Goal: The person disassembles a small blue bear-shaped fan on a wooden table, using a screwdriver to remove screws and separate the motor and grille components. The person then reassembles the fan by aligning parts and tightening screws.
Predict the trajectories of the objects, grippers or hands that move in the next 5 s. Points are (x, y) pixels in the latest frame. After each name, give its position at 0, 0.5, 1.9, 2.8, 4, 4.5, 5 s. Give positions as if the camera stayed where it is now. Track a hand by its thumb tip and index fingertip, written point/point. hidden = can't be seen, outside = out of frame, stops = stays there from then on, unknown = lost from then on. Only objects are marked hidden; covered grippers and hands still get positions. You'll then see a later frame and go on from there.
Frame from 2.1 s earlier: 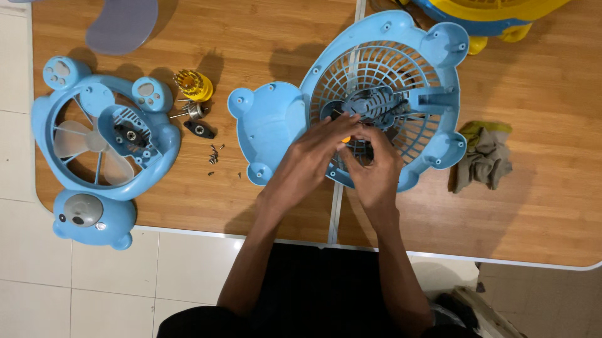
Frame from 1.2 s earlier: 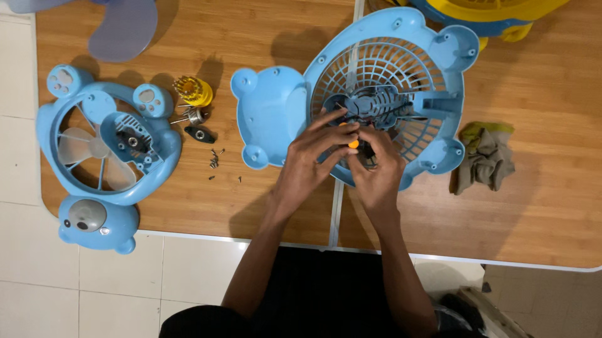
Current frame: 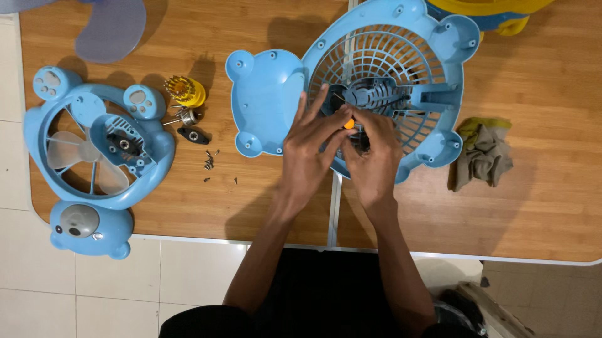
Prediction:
left hand: (348, 132)/(348, 113) (353, 131)/(358, 102) (360, 122)/(347, 112) (351, 126)/(351, 110) (345, 125)/(359, 102) (344, 125)/(355, 101) (358, 126)/(344, 106)
right hand: (343, 134)/(351, 107) (352, 131)/(357, 110) (344, 125)/(375, 90) (340, 129)/(370, 87) (343, 123)/(358, 99) (343, 124)/(361, 94) (345, 127)/(359, 86)

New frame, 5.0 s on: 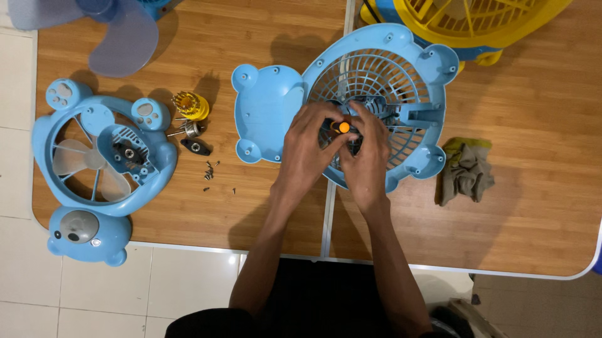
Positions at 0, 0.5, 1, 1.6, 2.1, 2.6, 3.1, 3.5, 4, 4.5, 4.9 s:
orange and black screwdriver: (344, 128) (342, 128) (344, 126) (347, 127) (349, 125) (344, 121) (348, 125) (345, 122) (345, 119) (336, 114) (302, 107)
blue bear-shaped rear fan grille housing: (371, 109) (373, 106) (373, 104) (375, 104) (374, 105) (375, 107) (374, 106) (375, 105) (373, 104) (374, 102) (379, 99)
left hand: (353, 137)/(340, 118) (353, 136)/(336, 120) (351, 136)/(344, 116) (350, 137)/(345, 117) (344, 133)/(348, 114) (340, 133)/(339, 109) (347, 133)/(343, 114) (346, 133)/(349, 109) (346, 130)/(347, 106) (345, 122)/(330, 105) (315, 112)/(292, 101)
right hand: (341, 139)/(354, 101) (341, 137)/(355, 96) (338, 135)/(359, 96) (340, 138)/(354, 98) (339, 133)/(365, 93) (340, 129)/(364, 94) (344, 134)/(366, 98) (343, 134)/(362, 96) (342, 132)/(364, 93) (344, 128)/(356, 91) (333, 125)/(341, 120)

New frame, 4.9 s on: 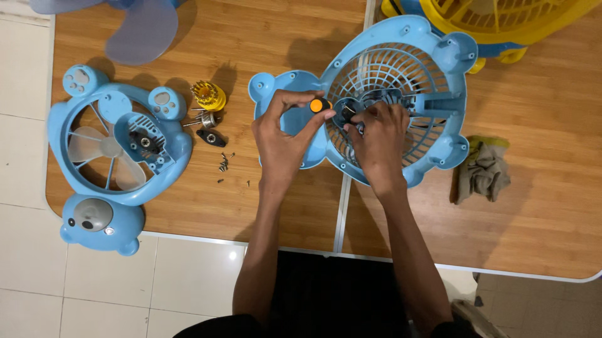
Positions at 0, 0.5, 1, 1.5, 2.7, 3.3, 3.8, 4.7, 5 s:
orange and black screwdriver: (320, 105) (312, 106) (313, 106) (306, 106) (147, 181) (148, 187) (153, 182) (298, 143) (321, 134)
small metal screw: hidden hidden hidden (343, 115) (204, 170) (201, 176) hidden hidden (210, 169)
left hand: (332, 112)/(311, 100) (322, 113)/(303, 100) (320, 114)/(301, 99) (312, 113)/(293, 100) (156, 180)/(134, 179) (156, 186)/(136, 185) (163, 183)/(140, 177) (301, 152)/(287, 130) (328, 143)/(314, 123)
right hand: (345, 126)/(353, 121) (346, 126)/(353, 120) (349, 124)/(353, 121) (345, 122)/(345, 115) (197, 178)/(196, 172) (192, 181)/(190, 175) (184, 173)/(178, 166) (308, 153)/(315, 136) (348, 136)/(356, 123)

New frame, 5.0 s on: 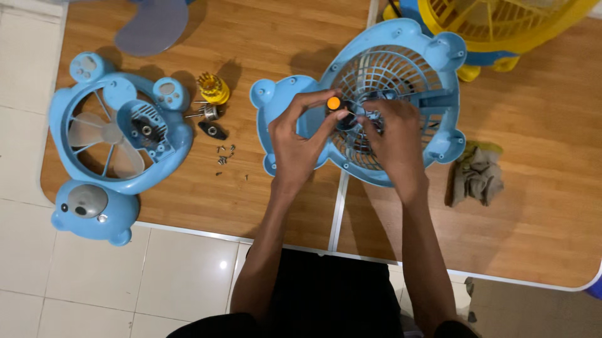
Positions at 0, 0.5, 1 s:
right hand: (358, 117)/(367, 105) (345, 117)/(357, 103) (343, 119)/(356, 103)

